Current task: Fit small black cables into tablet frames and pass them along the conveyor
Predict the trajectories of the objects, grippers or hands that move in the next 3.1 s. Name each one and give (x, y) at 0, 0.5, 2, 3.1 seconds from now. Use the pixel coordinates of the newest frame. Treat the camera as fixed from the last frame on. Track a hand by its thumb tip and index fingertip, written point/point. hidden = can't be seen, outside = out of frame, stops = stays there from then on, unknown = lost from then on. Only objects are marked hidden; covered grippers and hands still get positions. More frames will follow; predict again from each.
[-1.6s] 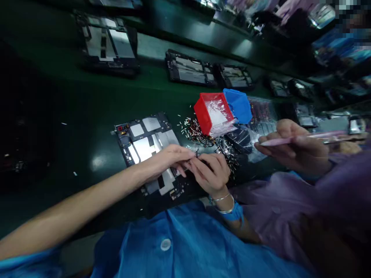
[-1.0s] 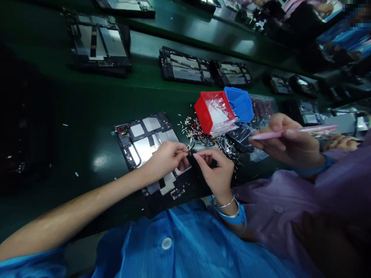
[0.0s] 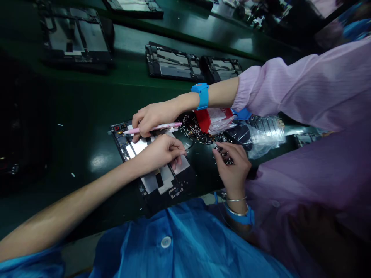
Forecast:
small black cable: (189, 145) hidden hidden (200, 147)
left hand: (186, 154)/(184, 159) (185, 151)/(187, 157) (186, 138)/(188, 132) (200, 146)/(198, 159)
right hand: (216, 148)/(214, 144) (211, 148)/(206, 155) (240, 137)/(243, 137) (204, 147)/(197, 148)

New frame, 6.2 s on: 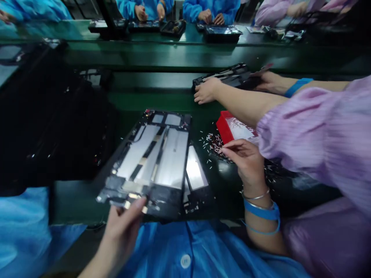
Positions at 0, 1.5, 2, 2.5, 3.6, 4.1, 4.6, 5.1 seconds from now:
black tablet frame with silver panels: (150, 161) (177, 179) (177, 179) (178, 179) (179, 179) (177, 181) (158, 132) (151, 87)
small black cable: (219, 151) (161, 171) (163, 170) (163, 165) (160, 158) (158, 168) (158, 168) hidden
left hand: (145, 194)/(150, 194) (144, 195)/(154, 184) (146, 191)/(160, 181) (148, 193)/(163, 183) (150, 186)/(164, 176) (157, 214)/(152, 188) (155, 151)/(150, 141) unknown
right hand: (220, 149)/(222, 149) (155, 163)/(163, 165) (160, 164)/(162, 165) (161, 162)/(161, 162) (166, 151)/(164, 147) (197, 181)/(196, 169) (209, 173)/(204, 166) (262, 165)/(259, 171)

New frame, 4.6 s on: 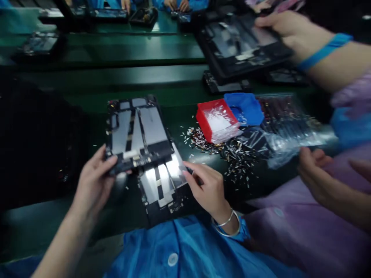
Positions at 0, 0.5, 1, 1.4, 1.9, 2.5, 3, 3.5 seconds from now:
black tablet frame with silver panels: (138, 133) (126, 85) stops
small black cable: hidden hidden (240, 159) (186, 157) (181, 152) (171, 141) (169, 140) (173, 138)
right hand: (187, 170)/(183, 163) (240, 152)/(239, 158) (238, 156)/(237, 162) (191, 154)/(187, 158) (183, 150)/(179, 153) (211, 121)/(205, 122) (171, 141)/(168, 144) (221, 118)/(216, 119)

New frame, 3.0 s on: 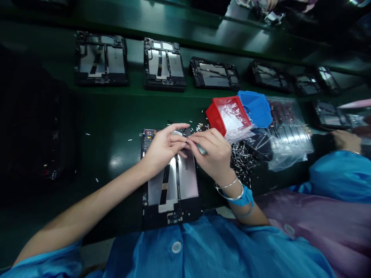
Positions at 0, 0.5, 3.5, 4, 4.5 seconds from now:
black tablet frame with silver panels: (164, 64) (164, 64) (212, 51) hidden hidden
small black cable: (185, 137) (189, 136) (210, 156) (205, 153) (211, 168)
left hand: (188, 143)/(190, 126) (188, 141)/(185, 118) (183, 63)/(183, 62) unknown
right hand: (189, 140)/(185, 143) (244, 119)/(237, 119) (222, 151)/(215, 163) (217, 151)/(209, 158) (220, 163)/(217, 174)

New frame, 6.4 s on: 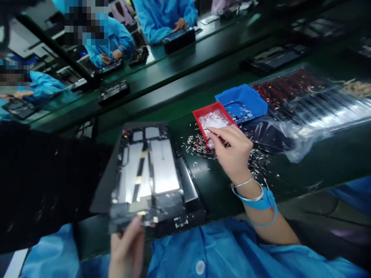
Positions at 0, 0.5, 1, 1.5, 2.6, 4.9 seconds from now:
black tablet frame with silver panels: (146, 175) (176, 184) (176, 184) (176, 184) (176, 184) hidden
small black cable: (208, 134) (169, 156) (146, 188) (146, 180) (149, 180) hidden
left hand: (139, 223)/(146, 202) (118, 228)/(127, 226) (140, 215)/(141, 200) (143, 212)/(145, 198) (147, 212)/(152, 194) unknown
right hand: (210, 132)/(202, 131) (169, 158)/(168, 152) (147, 185)/(147, 188) (147, 166)/(148, 165) (146, 173)/(149, 172) (253, 151)/(249, 153)

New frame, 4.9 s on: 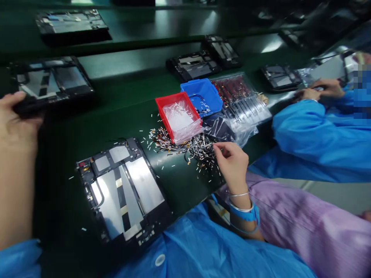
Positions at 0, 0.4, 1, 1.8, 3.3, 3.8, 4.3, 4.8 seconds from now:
small black cable: hidden (197, 157) (203, 144) (132, 168) (121, 162) (125, 160) (125, 160) (132, 161)
right hand: (215, 145)/(211, 147) (200, 159)/(200, 162) (203, 145)/(203, 146) (140, 165)/(129, 170) (125, 157)/(125, 161) (127, 157)/(126, 161) (155, 134)/(143, 134) (131, 163)/(132, 166)

